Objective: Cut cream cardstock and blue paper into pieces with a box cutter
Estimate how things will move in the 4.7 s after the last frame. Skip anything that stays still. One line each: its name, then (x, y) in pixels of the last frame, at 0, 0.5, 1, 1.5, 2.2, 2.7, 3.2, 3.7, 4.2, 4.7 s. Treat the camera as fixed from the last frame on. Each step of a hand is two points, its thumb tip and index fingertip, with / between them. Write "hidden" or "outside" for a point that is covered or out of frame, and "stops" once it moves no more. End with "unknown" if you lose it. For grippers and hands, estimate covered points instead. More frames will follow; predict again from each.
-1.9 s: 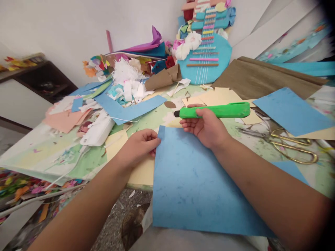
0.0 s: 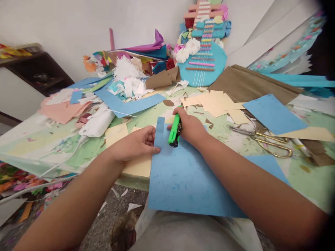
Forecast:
green box cutter: (175, 130) (175, 129) (173, 129) (183, 121) (227, 98) (281, 96) outside (284, 171) (241, 200) (230, 204)
large blue paper sheet: (189, 178) (190, 178) (190, 179) (191, 180) (196, 183) (205, 182) (197, 141) (205, 140) (214, 141) (215, 141)
small blue paper rectangle: (183, 144) (183, 143) (183, 143) (182, 140) (206, 118) (243, 114) (283, 110) (276, 115) stops
cream cardstock rectangle: (139, 167) (139, 167) (139, 167) (139, 167) (139, 167) (139, 167) (139, 167) (139, 167) (136, 158) (150, 148)
left hand: (162, 151)/(163, 139) (158, 158)/(158, 144) unknown
right hand: (169, 124)/(173, 115) (172, 124)/(173, 115) (173, 123)/(173, 115) (174, 119)/(181, 109) (207, 96)/(220, 89) unknown

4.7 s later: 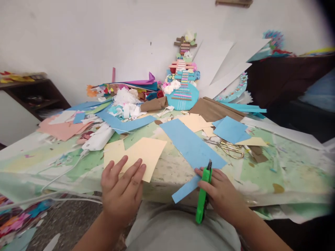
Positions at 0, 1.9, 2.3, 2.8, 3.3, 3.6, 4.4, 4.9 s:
green box cutter: (204, 193) (245, 204) (212, 228) (224, 200) (199, 166) (200, 171) (201, 174) (201, 171)
large blue paper sheet: (191, 148) (197, 206) (190, 210) (193, 223) (189, 197) (184, 181) (186, 189) (186, 189)
cream cardstock rectangle: (144, 157) (182, 175) (178, 186) (191, 169) (185, 154) (185, 157) (184, 156) (185, 154)
left hand: (138, 176)/(149, 165) (176, 191)/(183, 183) (172, 203)/(176, 194) (197, 191)/(198, 181) (193, 216)/(193, 189) (197, 203)/(202, 193) (183, 164)/(181, 155) (186, 164)/(183, 154)
right hand: (207, 186)/(199, 186) (228, 210)/(225, 186) (208, 217)/(206, 215) (210, 195)/(207, 176) (192, 168)/(191, 154) (195, 171)/(190, 157) (194, 173)/(189, 160) (192, 172)/(190, 162)

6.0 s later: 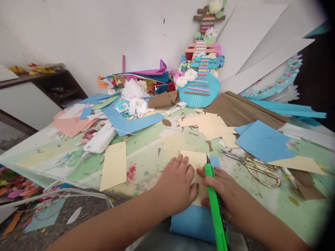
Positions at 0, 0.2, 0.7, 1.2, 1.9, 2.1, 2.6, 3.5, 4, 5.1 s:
green box cutter: (216, 205) (215, 203) (215, 201) (215, 201) (217, 206) (216, 207) (215, 206) (215, 207) (216, 207) (303, 172)
left hand: (197, 184)/(192, 169) (197, 184)/(192, 168) (198, 184)/(192, 168) (199, 184)/(194, 166) (198, 184)/(193, 167) (198, 184)/(194, 166) (198, 184)/(193, 167) (197, 185)/(193, 166) (197, 185)/(193, 166) (207, 184)/(209, 164)
right hand: (207, 196)/(200, 186) (207, 196)/(201, 185) (208, 196)/(200, 182) (208, 195)/(201, 183) (207, 197)/(200, 185) (206, 198)/(201, 186) (208, 197)/(200, 187) (208, 198)/(199, 187) (210, 198)/(200, 187) (266, 153)/(253, 148)

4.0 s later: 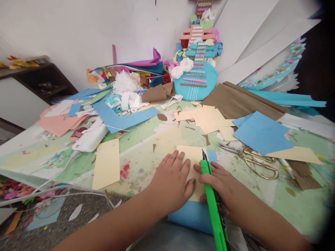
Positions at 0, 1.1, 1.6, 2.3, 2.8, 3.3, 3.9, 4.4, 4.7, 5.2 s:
green box cutter: (213, 202) (305, 164) (256, 150) (264, 152) (265, 153) (265, 153) (298, 150) (269, 150) stops
left hand: (194, 180)/(190, 161) (204, 179)/(206, 158) (203, 182)/(206, 159) (203, 181)/(206, 159) (204, 182)/(206, 160) (205, 183)/(205, 161) stops
right hand: (206, 193)/(196, 183) (265, 146)/(251, 140) (239, 136)/(233, 136) (248, 136)/(235, 132) (248, 136)/(236, 133) (233, 142)/(225, 138) (271, 129)/(258, 136) (238, 143)/(237, 138) (237, 143)/(239, 137) (238, 144)/(237, 138)

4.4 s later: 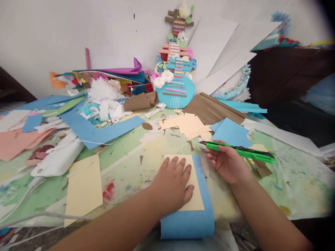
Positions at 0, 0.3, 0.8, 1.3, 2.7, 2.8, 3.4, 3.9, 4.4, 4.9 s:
green box cutter: (238, 151) (239, 153) (238, 153) (239, 154) (239, 155) (239, 155) (240, 157) (245, 161) stops
right hand: (216, 147)/(215, 143) (216, 147)/(217, 141) (216, 148)/(215, 142) (216, 149)/(214, 142) (215, 150)/(214, 142) (215, 150)/(214, 142) (214, 149)/(214, 142) (215, 148)/(214, 143) (215, 147)/(214, 143) (212, 152)/(211, 148)

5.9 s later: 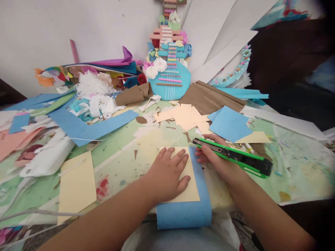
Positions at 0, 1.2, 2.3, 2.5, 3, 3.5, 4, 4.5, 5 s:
green box cutter: (231, 155) (228, 157) (232, 162) (230, 164) (233, 170) (235, 178) (241, 196) (253, 227) outside
left hand: (189, 177)/(189, 156) (189, 178)/(188, 156) (190, 177)/(188, 154) (190, 178)/(188, 154) (194, 182)/(188, 154) (189, 174)/(188, 154) stops
right hand: (200, 144)/(203, 136) (194, 147)/(196, 142) (196, 154)/(199, 154) (195, 156)/(197, 154) (195, 160)/(198, 158) (196, 166)/(200, 166) (199, 179)/(204, 178) (202, 196)/(207, 194) (207, 212)/(213, 213)

